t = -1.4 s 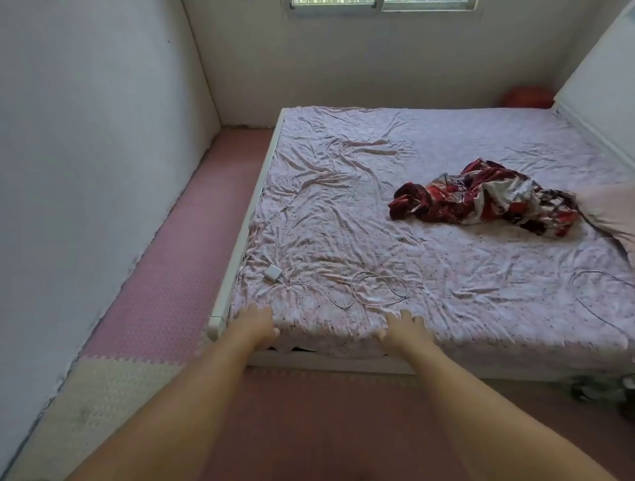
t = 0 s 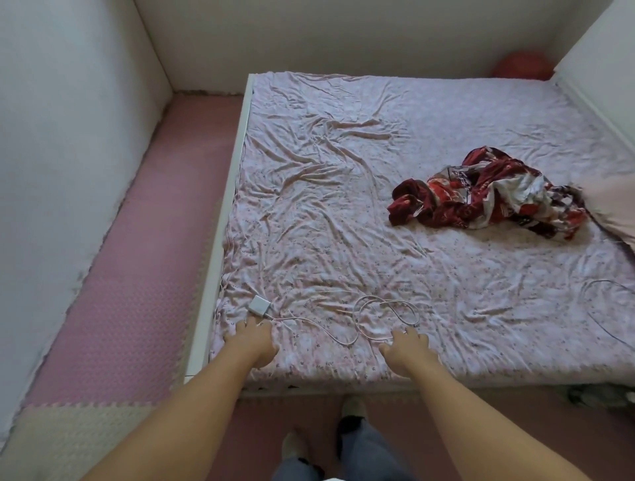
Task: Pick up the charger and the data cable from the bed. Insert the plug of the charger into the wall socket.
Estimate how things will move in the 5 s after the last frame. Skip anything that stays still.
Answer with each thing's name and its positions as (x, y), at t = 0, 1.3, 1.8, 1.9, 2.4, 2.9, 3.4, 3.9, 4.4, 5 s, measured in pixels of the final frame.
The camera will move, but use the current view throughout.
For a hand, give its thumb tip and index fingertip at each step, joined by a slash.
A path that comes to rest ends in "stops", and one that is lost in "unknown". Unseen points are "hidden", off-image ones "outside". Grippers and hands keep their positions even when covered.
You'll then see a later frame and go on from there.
white charger block: (259, 306) (259, 306) (260, 304) (259, 305) (255, 304) (260, 300) (285, 293) (342, 280) (467, 290) outside
white data cable: (365, 319) (365, 319) (365, 319) (363, 322) (360, 312) (362, 314) (366, 311) (388, 326) (558, 400) outside
left hand: (275, 344)/(268, 322) (281, 320)/(270, 307) (275, 308)/(261, 302) (272, 305)/(255, 302) (267, 300)/(249, 309) (269, 298)/(260, 302) (289, 293)/(275, 285) (343, 284)/(337, 265) (463, 298)/(468, 269) outside
right hand: (383, 343)/(395, 333) (368, 330)/(377, 323) (376, 323)/(401, 324) (374, 317)/(401, 321) (354, 311)/(382, 306) (361, 316)/(368, 317) (371, 312)/(371, 305) (411, 328)/(407, 315) (621, 431)/(598, 419) outside

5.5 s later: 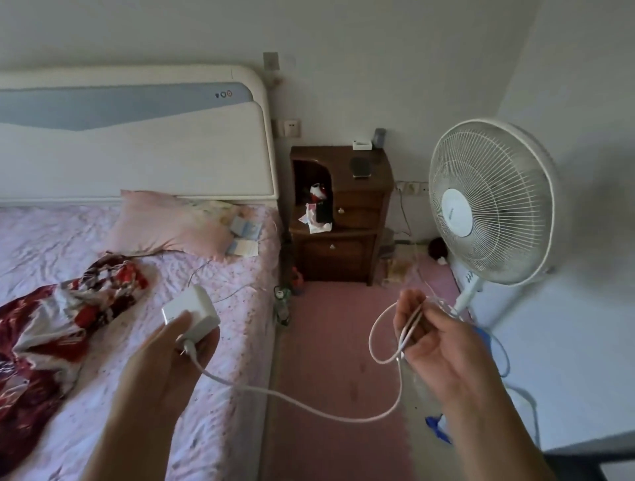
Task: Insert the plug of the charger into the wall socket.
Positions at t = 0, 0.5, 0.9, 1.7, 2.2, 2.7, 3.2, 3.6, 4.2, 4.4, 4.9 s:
white charger block: (192, 313) (228, 235) (233, 199) (288, 165) (294, 157) (286, 130) (286, 122) (296, 113) (304, 113) (302, 113) (296, 122)
white data cable: (392, 362) (350, 277) (335, 233) (372, 179) (368, 165) (349, 139) (341, 130) (344, 119) (346, 119) (343, 123) (328, 132)
left hand: (194, 317)/(202, 310) (230, 233)/(234, 233) (234, 194)/(238, 197) (290, 164)/(290, 165) (296, 155)/(296, 156) (288, 128)/(288, 129) (287, 120)/(286, 121) (297, 113)/(296, 112) (305, 109)/(301, 112) (304, 111)/(300, 110) (295, 119)/(294, 118)
right hand: (417, 299)/(408, 290) (369, 233)/(365, 228) (359, 196)/(352, 189) (386, 152)/(381, 148) (381, 140)/(376, 138) (362, 115)/(359, 117) (352, 107)/(349, 108) (354, 101)/(350, 98) (351, 103)/(348, 100) (348, 106)/(344, 105) (332, 115)/(329, 115)

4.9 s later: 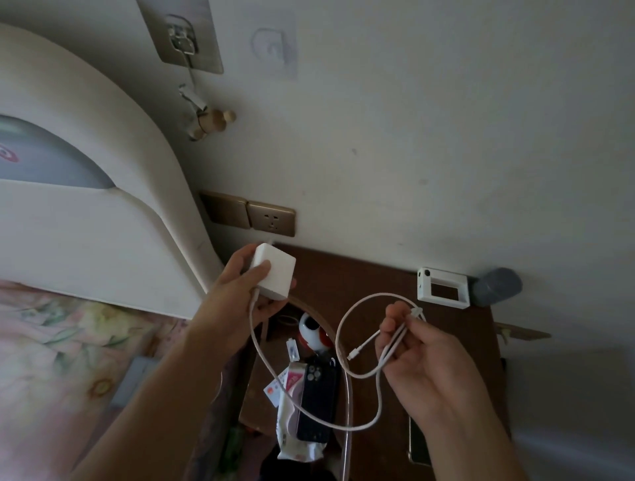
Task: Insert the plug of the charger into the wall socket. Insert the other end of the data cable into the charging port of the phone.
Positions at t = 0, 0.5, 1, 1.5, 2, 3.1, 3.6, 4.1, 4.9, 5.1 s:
white charger block: (273, 271) (272, 249) (264, 245) (265, 241) (266, 239) stops
white data cable: (369, 373) (360, 361) (360, 366) (356, 371) (357, 374) (365, 372) (407, 376) (423, 403) (444, 406) (456, 412)
left hand: (268, 263)/(270, 245) (267, 242)/(265, 245) (262, 239)/(259, 239) (262, 238)/(261, 232) (263, 234)/(258, 229) (269, 221)/(259, 225) (260, 221)/(254, 226) (255, 290)/(237, 277) (289, 314)/(291, 298) (289, 320)/(293, 304)
right hand: (398, 312)/(387, 300) (393, 309)/(383, 298) (392, 316)/(383, 305) (388, 323)/(380, 312) (389, 326)/(380, 315) (396, 325)/(387, 314) (431, 361)/(422, 347) (449, 393)/(443, 376) (499, 428)/(494, 408) (521, 455)/(509, 415)

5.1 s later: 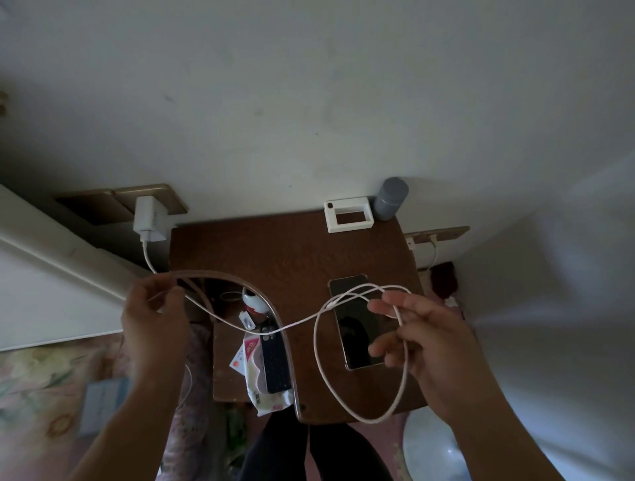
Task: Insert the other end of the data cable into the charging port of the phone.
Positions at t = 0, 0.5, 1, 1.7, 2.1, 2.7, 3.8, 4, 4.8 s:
white data cable: (337, 312) (405, 351) hidden hidden outside (358, 424) (338, 392) stops
left hand: (175, 290)/(174, 274) (171, 308)/(174, 292) unknown
right hand: (394, 326)/(377, 298) (553, 360)/(515, 318) unknown

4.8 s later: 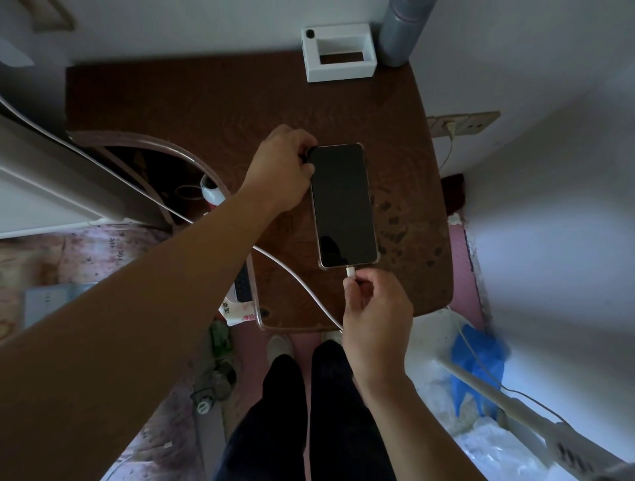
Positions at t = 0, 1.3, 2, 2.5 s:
left hand: (309, 159)/(316, 139) (309, 160)/(317, 140) (307, 161)/(315, 140) (256, 243)/(246, 206)

